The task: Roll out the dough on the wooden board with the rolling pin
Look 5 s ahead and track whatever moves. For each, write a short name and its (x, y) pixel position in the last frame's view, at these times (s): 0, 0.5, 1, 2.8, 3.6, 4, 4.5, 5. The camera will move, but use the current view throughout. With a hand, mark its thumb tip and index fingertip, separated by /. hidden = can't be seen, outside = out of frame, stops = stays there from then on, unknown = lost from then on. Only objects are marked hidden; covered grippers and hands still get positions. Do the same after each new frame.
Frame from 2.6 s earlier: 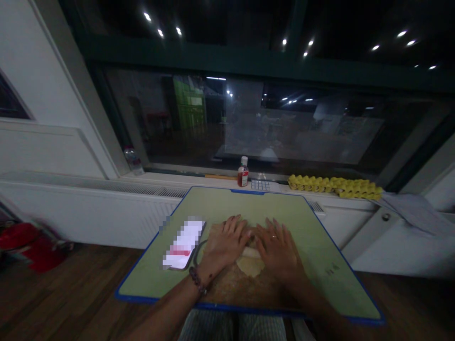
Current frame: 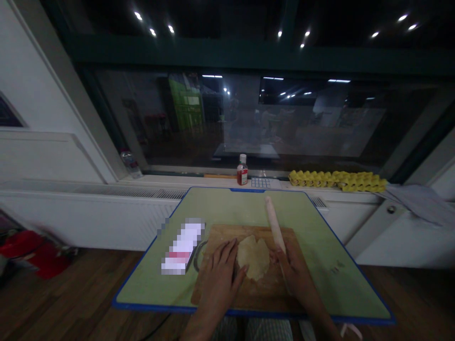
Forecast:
wooden rolling pin: (277, 237) (276, 237) hidden (299, 243) (294, 245) stops
flat piece of dough: (253, 258) (254, 258) (255, 257) (254, 246) (257, 250) (256, 251) (257, 252) (259, 254)
left hand: (243, 266)/(239, 245) (243, 266)/(241, 245) (258, 284)/(250, 249) (244, 251)/(250, 247) (253, 260)/(257, 248) (256, 265)/(262, 252) (261, 270)/(261, 251) (256, 265)/(251, 243)

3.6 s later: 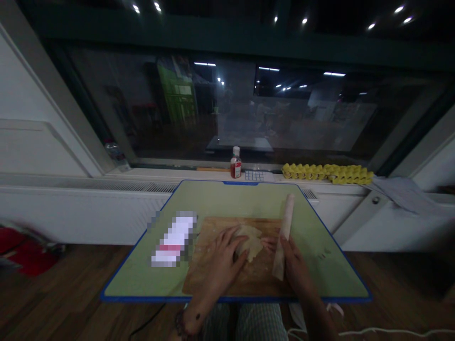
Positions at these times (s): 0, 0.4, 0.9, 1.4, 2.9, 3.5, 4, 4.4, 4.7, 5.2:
wooden rolling pin: (284, 235) (285, 235) (284, 235) (283, 234) (280, 233) (277, 234) (278, 234) (280, 231) (253, 238) (253, 245)
flat piece of dough: (249, 242) (248, 242) (248, 243) (251, 245) (254, 247) (255, 247) (253, 248) stops
left hand: (244, 250)/(248, 239) (247, 256)/(253, 243) (252, 260)/(252, 242) (247, 255)/(243, 234) (247, 259)/(258, 251) (250, 260)/(259, 252) (247, 257)/(250, 240) (245, 258)/(246, 233) (230, 244)/(224, 226) (238, 237)/(235, 226)
right hand: (281, 236)/(273, 234) (282, 235)/(273, 234) (280, 235)/(273, 232) (279, 236)/(273, 235) (275, 236)/(274, 224) (272, 235)/(277, 221) (273, 236)/(275, 222) (276, 236)/(274, 226) (271, 249)/(259, 234) (270, 239)/(264, 229)

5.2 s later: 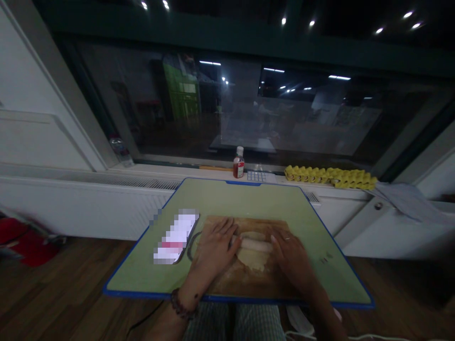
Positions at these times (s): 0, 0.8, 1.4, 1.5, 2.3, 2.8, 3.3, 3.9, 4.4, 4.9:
wooden rolling pin: (255, 245) (251, 261) (253, 254) (252, 259) (252, 259) (254, 253) (254, 267) (253, 264) (255, 253) (254, 251)
left hand: (240, 237)/(238, 225) (235, 272)/(236, 244) (238, 257)/(238, 237) (236, 265)/(238, 244) (237, 261)/(237, 246) (240, 247)/(237, 228) (235, 276)/(236, 247) (238, 271)/(239, 244) (243, 247)/(240, 227) (242, 243)/(240, 227)
right hand: (273, 240)/(266, 230) (280, 266)/(275, 248) (276, 252)/(274, 237) (277, 260)/(275, 242) (277, 258)/(274, 241) (275, 244)/(271, 235) (279, 273)/(274, 249) (277, 268)/(273, 246) (274, 241)/(268, 233) (276, 241)/(267, 231)

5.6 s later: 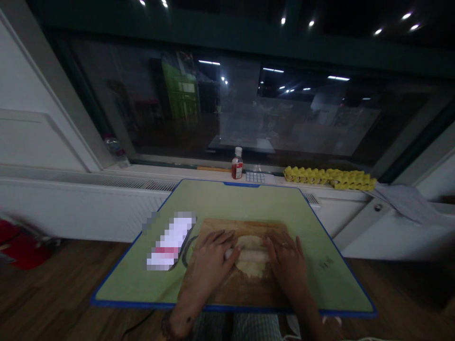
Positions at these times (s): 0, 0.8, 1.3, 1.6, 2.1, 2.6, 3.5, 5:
left hand: (239, 248)/(239, 239) (237, 252)/(239, 239) (238, 251)/(239, 242) (237, 254)/(240, 245) (243, 258)/(239, 242) (261, 284)/(252, 241) (252, 282)/(249, 250) (238, 253)/(239, 230)

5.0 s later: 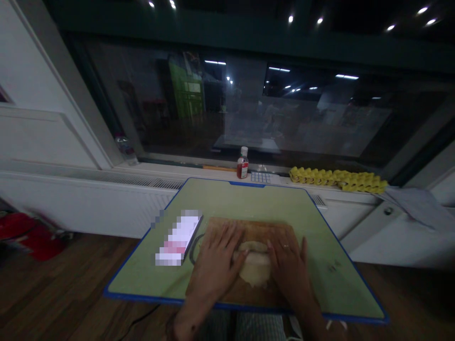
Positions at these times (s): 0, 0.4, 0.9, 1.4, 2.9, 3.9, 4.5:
wooden rolling pin: (252, 259) (250, 264) (252, 258) (250, 269) (253, 255) stops
left hand: (244, 252)/(245, 230) (244, 268)/(242, 239) (246, 254)/(245, 230) (242, 278)/(243, 248) (248, 254)/(250, 231) (247, 249)/(245, 231) (243, 255)/(247, 234)
right hand: (274, 248)/(266, 234) (275, 263)/(265, 244) (272, 249)/(265, 234) (273, 272)/(266, 250) (272, 247)/(264, 238) (262, 247)/(256, 234) (262, 259)/(257, 241)

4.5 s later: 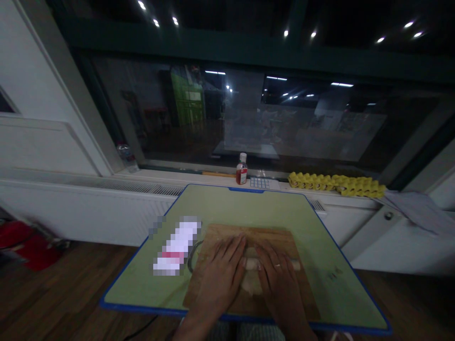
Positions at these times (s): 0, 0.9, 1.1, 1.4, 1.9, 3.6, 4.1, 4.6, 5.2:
left hand: (242, 262)/(246, 241) (246, 280)/(243, 248) (246, 259)/(244, 236) (246, 274)/(244, 246) (246, 277)/(244, 246) (242, 294)/(245, 263) (237, 278)/(249, 260) (236, 271)/(243, 250) (247, 283)/(242, 247)
right hand: (262, 266)/(256, 248) (266, 278)/(267, 254) (267, 258)/(262, 242) (266, 271)/(267, 250) (268, 274)/(267, 251) (270, 290)/(267, 267) unknown

